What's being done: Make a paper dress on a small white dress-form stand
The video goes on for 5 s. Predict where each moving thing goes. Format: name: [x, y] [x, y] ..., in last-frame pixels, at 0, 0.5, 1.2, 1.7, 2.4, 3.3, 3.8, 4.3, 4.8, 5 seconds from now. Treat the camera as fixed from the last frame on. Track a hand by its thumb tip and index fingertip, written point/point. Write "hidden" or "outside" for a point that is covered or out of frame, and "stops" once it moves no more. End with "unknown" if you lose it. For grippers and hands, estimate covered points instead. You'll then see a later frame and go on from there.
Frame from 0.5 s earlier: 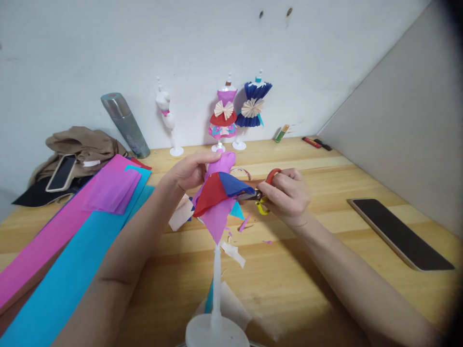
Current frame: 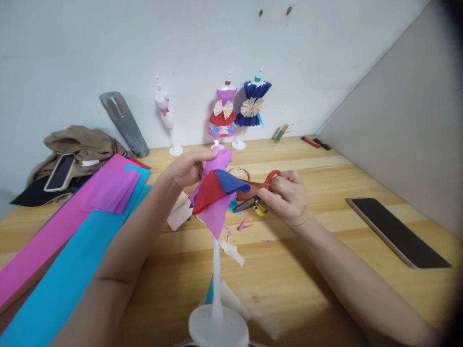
white dress form with purple, red and blue paper dress: [216, 199] [184, 185] hidden hidden hidden [209, 155] [194, 185] [180, 166] hidden hidden
scissors with red and yellow handles: [258, 200] [256, 211] [267, 194] [267, 209] [292, 280] stops
left hand: [219, 152]/[221, 156] [205, 144]/[190, 151] [225, 178]/[219, 170] [222, 204]/[215, 140] [204, 233]/[204, 206] unknown
right hand: [257, 189]/[249, 194] [251, 211]/[253, 211] [262, 199]/[265, 189] [264, 202]/[259, 195] [202, 230]/[199, 200] [217, 135]/[219, 127] [215, 162]/[219, 153] [209, 150]/[212, 141] [200, 174]/[200, 159] [198, 184]/[198, 169]

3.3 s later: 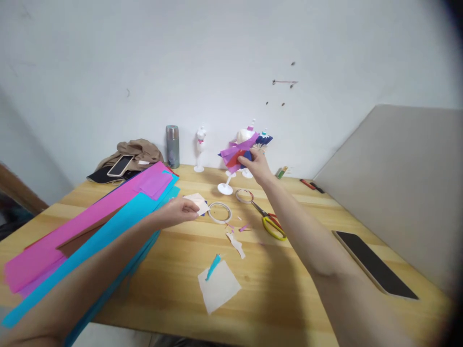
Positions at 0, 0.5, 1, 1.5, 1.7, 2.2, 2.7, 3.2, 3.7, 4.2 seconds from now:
white dress form with purple, red and blue paper dress: [238, 157] [238, 167] [233, 161] [227, 170] [227, 176] [225, 185] [224, 193] [219, 192] [224, 197] [226, 155]
right hand: [237, 157]/[239, 154] [235, 171]/[237, 168] [232, 163]/[234, 160] [226, 173]/[226, 168] [225, 177]/[224, 172] [221, 189]/[222, 183] [234, 187]/[227, 182] [229, 184]/[224, 179] [224, 188]/[222, 183] [226, 146]/[227, 146]

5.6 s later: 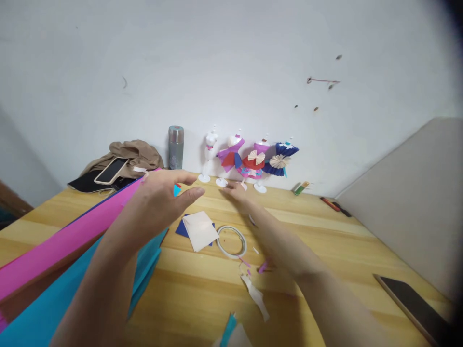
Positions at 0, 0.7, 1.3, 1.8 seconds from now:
left hand: [201, 187]/[198, 188] [196, 186]/[194, 201] unknown
right hand: [219, 186]/[218, 183] [230, 207]/[226, 208] [275, 249]/[266, 241] [255, 284]/[245, 256]

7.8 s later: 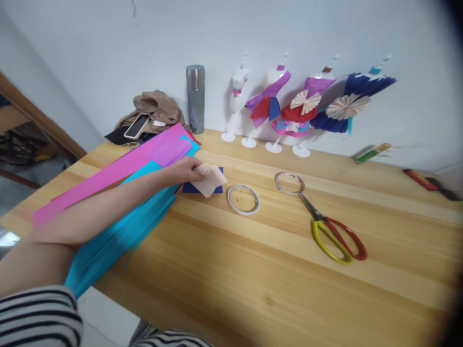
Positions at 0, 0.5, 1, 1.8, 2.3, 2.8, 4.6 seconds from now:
folded cream paper piece: [209, 179] [212, 168] [212, 176] [214, 177] [216, 177] [213, 178] [225, 205]
left hand: [205, 180]/[205, 180] [203, 165]/[209, 160] [206, 180]/[207, 177] [206, 178]/[207, 173] [206, 180]/[211, 177] [201, 163]/[204, 164] [234, 192]/[234, 205]

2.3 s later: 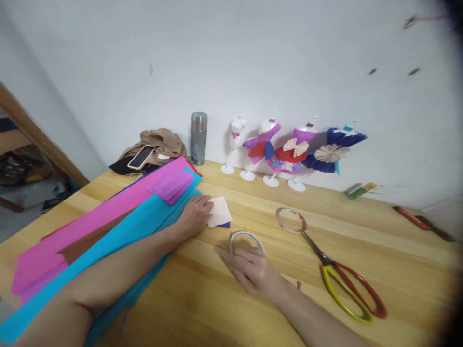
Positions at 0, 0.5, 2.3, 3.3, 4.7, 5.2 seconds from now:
scissors with red and yellow handles: [326, 262] [326, 262] [326, 262] [326, 262] hidden [280, 259]
folded cream paper piece: [218, 211] [216, 213] [232, 250] [235, 265] [227, 243] [226, 243]
left hand: [208, 213]/[213, 210] [205, 197]/[207, 198] [242, 237]/[240, 248] [238, 235]/[226, 254] [232, 234]/[234, 238] [231, 233]/[235, 237]
right hand: [232, 260]/[218, 258] [234, 260]/[220, 259] [241, 232]/[239, 237] [238, 240]/[242, 256] unknown

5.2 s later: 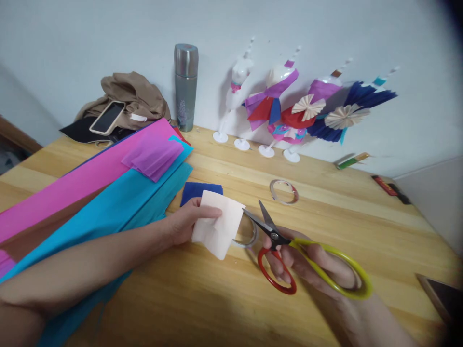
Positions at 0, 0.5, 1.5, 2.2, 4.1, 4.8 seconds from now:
scissors with red and yellow handles: [278, 237] [278, 242] [270, 245] [272, 246] [291, 256] hidden
folded cream paper piece: [218, 224] [222, 227] [226, 234] [220, 237] [224, 233] [223, 231]
left hand: [227, 214]/[228, 215] [230, 221]/[230, 220] [234, 235]/[232, 232] [232, 239]/[229, 234] [234, 232]/[229, 228] [235, 229]/[228, 224]
right hand: [315, 248]/[265, 252] [312, 249]/[266, 254] [288, 248]/[262, 260] [293, 243]/[267, 267] [324, 268]/[280, 274] unknown

